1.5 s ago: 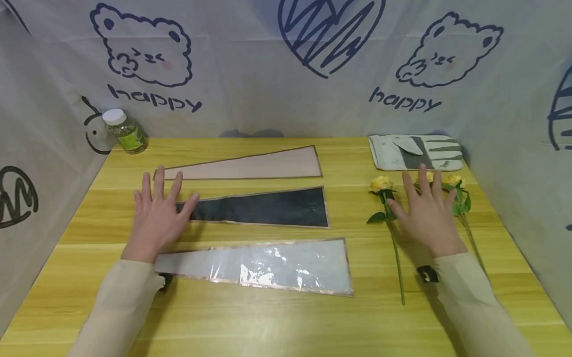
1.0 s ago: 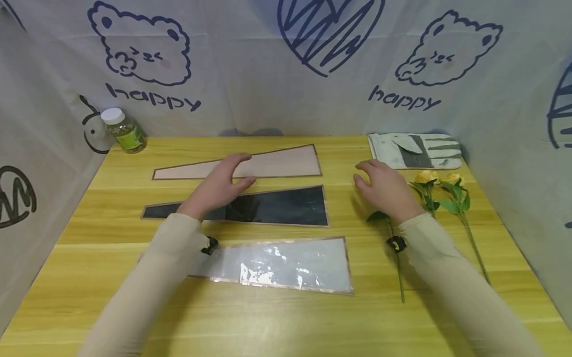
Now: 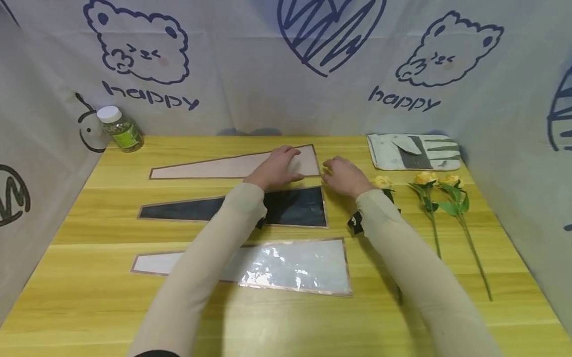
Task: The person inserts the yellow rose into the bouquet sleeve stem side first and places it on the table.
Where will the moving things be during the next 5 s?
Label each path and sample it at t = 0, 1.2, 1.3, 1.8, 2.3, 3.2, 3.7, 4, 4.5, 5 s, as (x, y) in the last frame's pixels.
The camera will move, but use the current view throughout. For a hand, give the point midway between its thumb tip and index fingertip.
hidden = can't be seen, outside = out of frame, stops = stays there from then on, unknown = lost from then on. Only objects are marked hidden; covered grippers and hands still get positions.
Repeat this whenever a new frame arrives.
right hand: (319, 170) (312, 164) (312, 162) (314, 163) (314, 165) (318, 170) (333, 157) (361, 168) (386, 225) (383, 244)

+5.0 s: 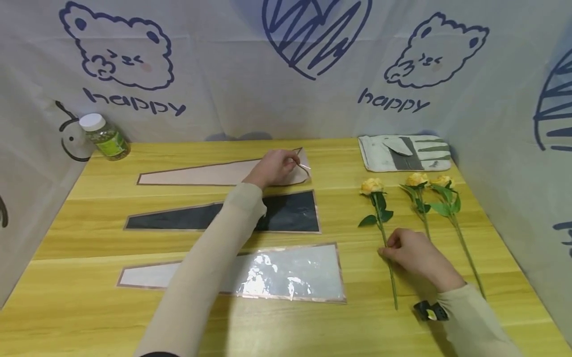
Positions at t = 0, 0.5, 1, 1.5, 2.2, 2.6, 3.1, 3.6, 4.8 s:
yellow rose: (381, 222) (379, 221) (379, 198) (372, 177) (366, 156) (365, 143) (365, 133) (377, 134) (361, 142)
right hand: (376, 247) (377, 243) (374, 228) (363, 200) (350, 182) (346, 170) (342, 159) (346, 151) (328, 150)

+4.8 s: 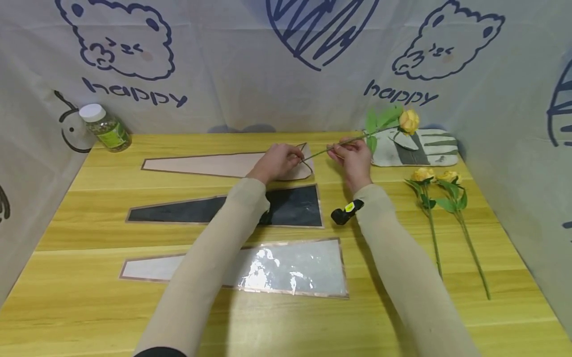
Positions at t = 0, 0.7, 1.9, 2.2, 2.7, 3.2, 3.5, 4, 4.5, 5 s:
yellow rose: (366, 136) (360, 142) (354, 143) (349, 142) (343, 146) (343, 144) (339, 147) (335, 147) (334, 147) (324, 148)
left hand: (301, 161) (302, 157) (304, 153) stops

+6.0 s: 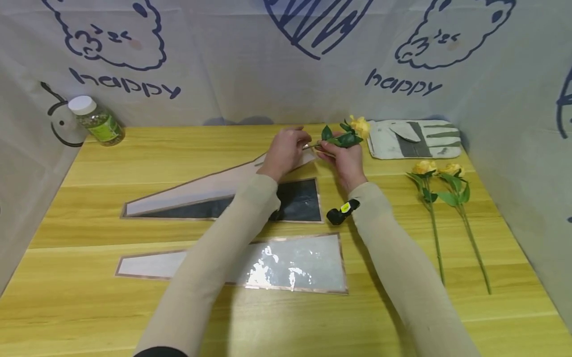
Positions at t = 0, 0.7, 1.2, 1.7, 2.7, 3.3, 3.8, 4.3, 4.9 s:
pink bouquet sleeve: (226, 182) (229, 186) (228, 188) (227, 188) (230, 177) (232, 173) stops
yellow rose: (322, 143) (322, 142) (324, 143) (323, 141) (320, 144) (320, 144) (313, 149) (309, 151) (306, 154)
right hand: (323, 140) (322, 141) (329, 136) (336, 132) (339, 132) (339, 131) (332, 138) (331, 136) (327, 141)

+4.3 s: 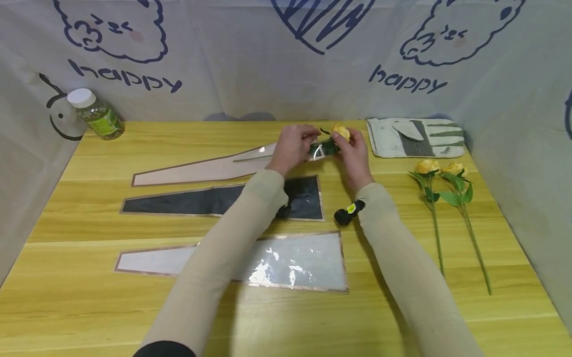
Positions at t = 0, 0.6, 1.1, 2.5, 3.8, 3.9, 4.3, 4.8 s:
yellow rose: (311, 148) (308, 150) (307, 150) (307, 151) (265, 161) (265, 161) (264, 163) (255, 164)
right hand: (333, 134) (330, 138) (327, 139) (324, 144) (319, 150) stops

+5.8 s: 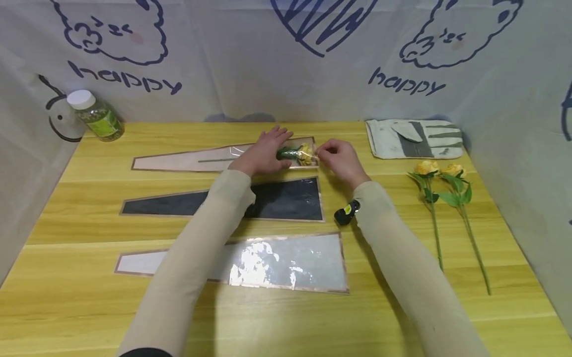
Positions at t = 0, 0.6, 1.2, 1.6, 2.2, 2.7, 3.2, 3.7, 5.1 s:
black bouquet sleeve: (259, 200) (259, 200) (259, 200) (259, 200) (230, 202) (229, 207) stops
left hand: (291, 151) (284, 153) (288, 198) (304, 205) (309, 203) (309, 201) (311, 195) (312, 194) (304, 195)
right hand: (315, 153) (326, 167) (321, 196) (319, 197) (316, 196) (316, 195) (317, 196) (313, 201) (320, 196)

